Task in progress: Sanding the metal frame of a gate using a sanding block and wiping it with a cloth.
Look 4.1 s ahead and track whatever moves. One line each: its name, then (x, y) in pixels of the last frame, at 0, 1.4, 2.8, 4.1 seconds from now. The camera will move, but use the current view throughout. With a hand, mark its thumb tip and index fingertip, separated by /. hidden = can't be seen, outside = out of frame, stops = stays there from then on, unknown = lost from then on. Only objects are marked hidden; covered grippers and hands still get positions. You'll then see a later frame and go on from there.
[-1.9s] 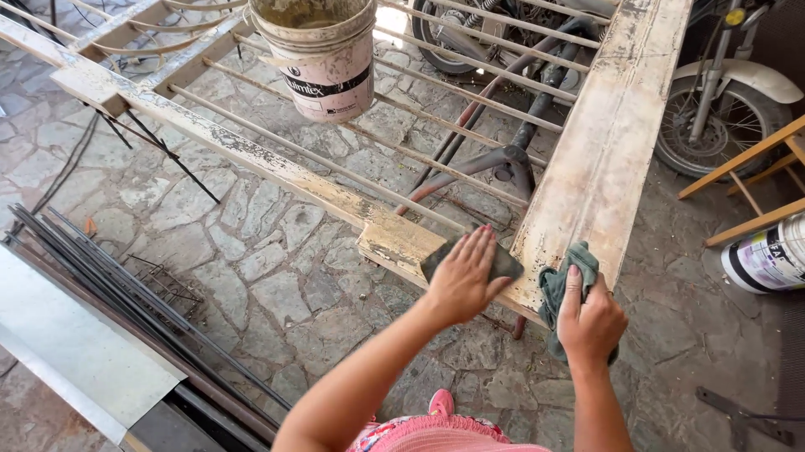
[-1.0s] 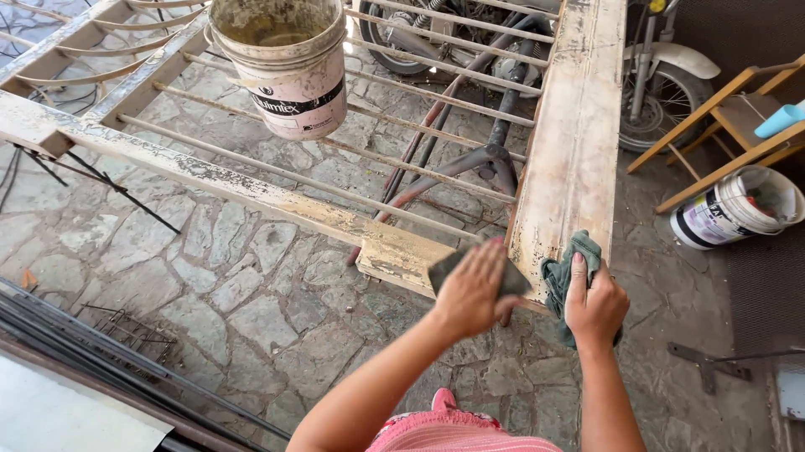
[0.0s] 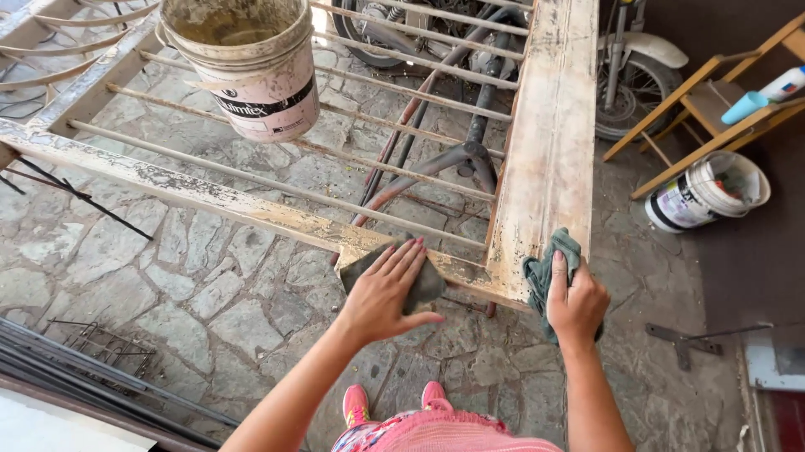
dark gray sandpaper sheet: (391, 275) (452, 280) (472, 273) (471, 241)
left hand: (451, 325)/(431, 249) (497, 333)/(473, 260) (525, 341)/(498, 253) (506, 327)/(500, 225)

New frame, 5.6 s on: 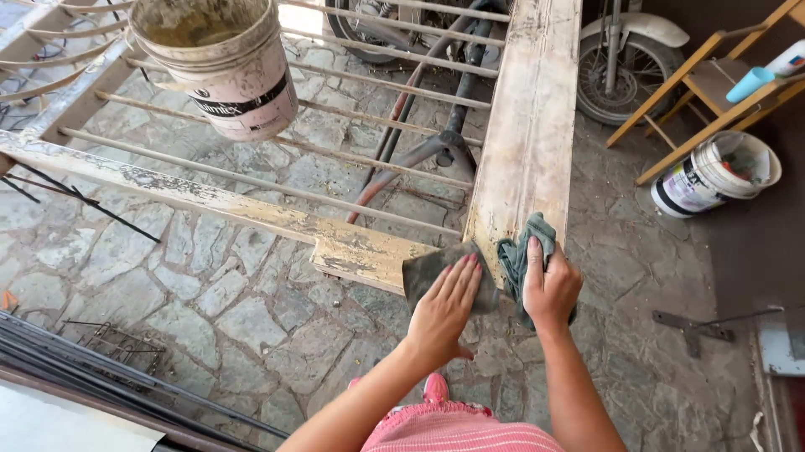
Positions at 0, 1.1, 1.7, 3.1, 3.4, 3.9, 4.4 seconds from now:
dark gray sandpaper sheet: (449, 279) (353, 256) (401, 281) (346, 278) (356, 264) (347, 260) (311, 251)
left hand: (469, 359)/(476, 262) (432, 315)/(384, 233) (449, 359)/(425, 262) (421, 304)/(360, 245) (435, 290)/(368, 231) (417, 279)/(357, 222) (380, 269)/(321, 211)
right hand: (531, 238)/(532, 255) (533, 241)/(538, 257) (534, 245)/(538, 260) (537, 246)/(542, 261) (537, 248)/(539, 261) stops

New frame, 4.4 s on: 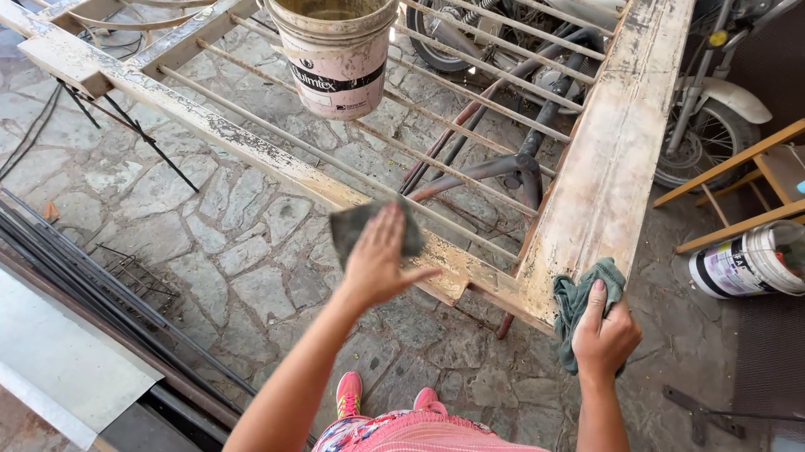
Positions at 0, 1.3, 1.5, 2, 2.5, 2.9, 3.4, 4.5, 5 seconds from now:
dark gray sandpaper sheet: (375, 232) (356, 215) (355, 217) (355, 212) (359, 213) (347, 196) (416, 239) (380, 231) (453, 262)
green cloth rag: (587, 306) (583, 267) (574, 247) (549, 252) (523, 255) (638, 279) (621, 275) (490, 261) (592, 264)
left hand: (437, 265)/(391, 197) (423, 256)/(385, 200) (424, 258)/(385, 200) (423, 255)/(387, 196) (421, 247)/(389, 196) (410, 236)/(381, 183) (474, 302)/(448, 229) (437, 302)/(411, 218) (497, 328)/(489, 255)
right hand: (602, 285)/(598, 289) (565, 269)/(568, 283) (542, 211)/(558, 225) (517, 241)/(530, 248) (520, 267)/(536, 264) (638, 280)/(660, 302) (621, 273)/(640, 296) (463, 261)/(470, 255) (592, 259)/(612, 264)

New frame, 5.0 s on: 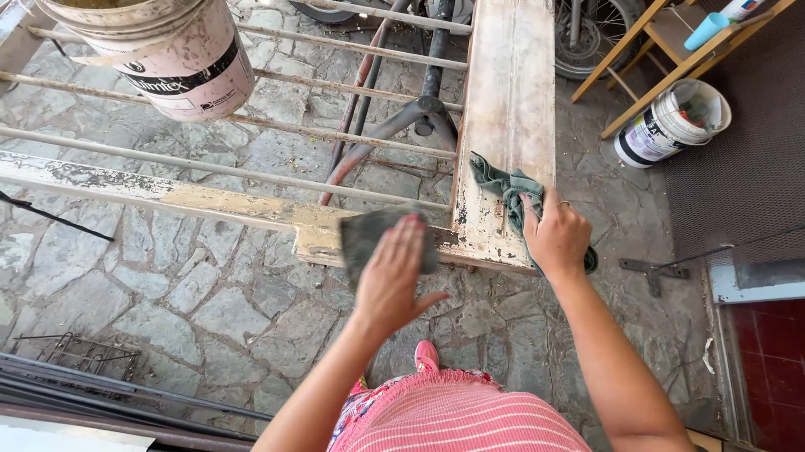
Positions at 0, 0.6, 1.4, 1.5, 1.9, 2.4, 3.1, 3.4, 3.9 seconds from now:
dark gray sandpaper sheet: (387, 244) (401, 249) (399, 252) (443, 265) (409, 256) (442, 266) (442, 255) (460, 260) (443, 258)
green cloth rag: (523, 201) (514, 192) (509, 192) (507, 193) (500, 189) (503, 193) (515, 198) stops
left hand: (450, 295)/(421, 225) (450, 292)/(427, 227) (481, 301)/(436, 226) (503, 318)/(465, 236) (471, 297)/(426, 229) (484, 317)/(464, 245) (442, 281)/(453, 238) (462, 287)/(473, 246) (449, 283)/(458, 237)
right hand: (522, 196)/(542, 196) (513, 194)/(533, 196) (504, 200)/(524, 201) (503, 200)/(522, 201) (499, 195)/(516, 198) (500, 193)/(518, 198) (514, 196)/(532, 204) (513, 195)/(532, 202) (521, 189)/(538, 198)

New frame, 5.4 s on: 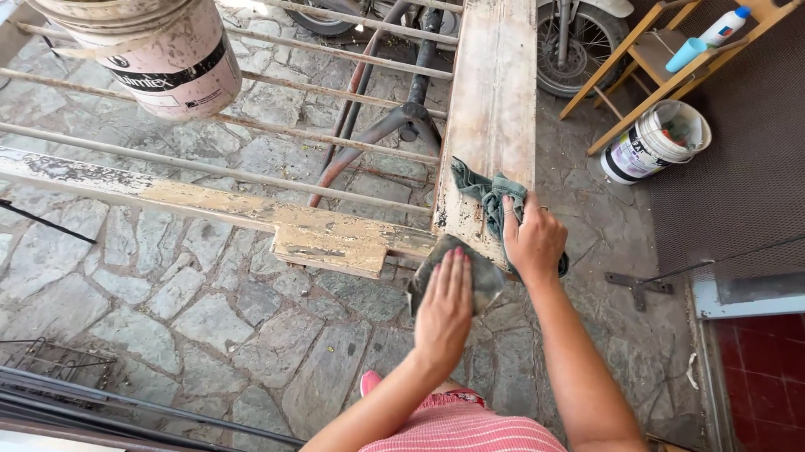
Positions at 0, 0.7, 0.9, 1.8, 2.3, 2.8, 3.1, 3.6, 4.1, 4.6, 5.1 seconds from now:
dark gray sandpaper sheet: (455, 277) (443, 271) (442, 272) (414, 266) (416, 263) (440, 271) (429, 265) (446, 267) (419, 282) (293, 262) (281, 260)
green cloth rag: (499, 203) (491, 203) (491, 204) (489, 205) (483, 202) (483, 202) (483, 202) (484, 203) (480, 209) (480, 211) (486, 216)
left hand: (429, 309)/(456, 258) (433, 283)/(439, 247) (441, 299)/(451, 252) (409, 282)/(429, 247) (412, 282)/(426, 243) (441, 280)/(453, 249) (428, 277)/(442, 248) (437, 278)/(454, 247) (411, 297)/(428, 264) (335, 284)/(307, 235) (342, 280)/(303, 238)
right hand: (499, 197)/(518, 205) (500, 200)/(511, 205) (499, 201)/(510, 205) (487, 201)/(504, 212) (483, 201)/(500, 209) (484, 202)/(500, 211) (483, 205)/(500, 212) (482, 208)/(497, 213) (480, 210)/(493, 215) (481, 211)/(496, 220) (491, 216)/(507, 223)

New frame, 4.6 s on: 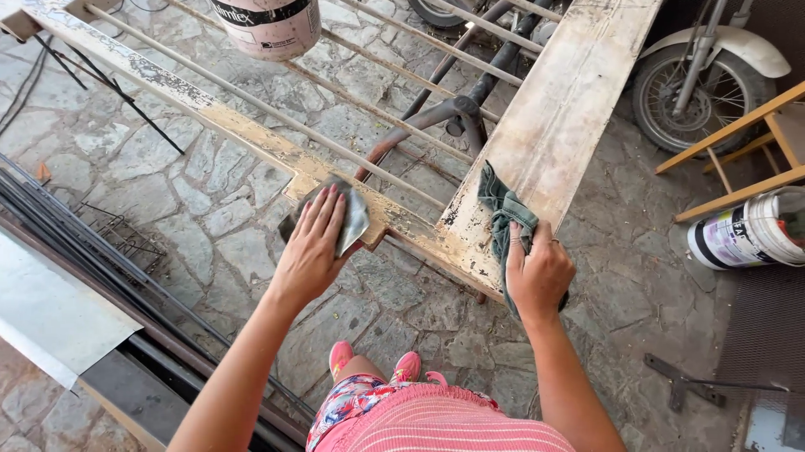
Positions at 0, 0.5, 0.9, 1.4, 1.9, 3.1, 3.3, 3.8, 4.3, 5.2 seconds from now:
dark gray sandpaper sheet: (324, 216) (314, 211) (296, 198) (326, 215) (357, 231) (335, 224) (301, 198) (316, 205) (356, 222) (315, 200)
left hand: (355, 249)/(343, 196) (360, 245)/(339, 197) (330, 222)/(322, 190) (352, 238)/(351, 205) (375, 254)/(365, 207) (355, 236)/(342, 198) (340, 220)/(321, 185) (337, 230)/(330, 188) (375, 248)/(364, 200) (358, 227)/(339, 186)
right hand: (512, 224)/(526, 237) (523, 233)/(539, 246) (535, 233)/(547, 248) (531, 230)/(543, 249) (534, 228)/(546, 248) (525, 226)/(539, 244) (527, 226)/(540, 245) (528, 226)/(542, 245) stops

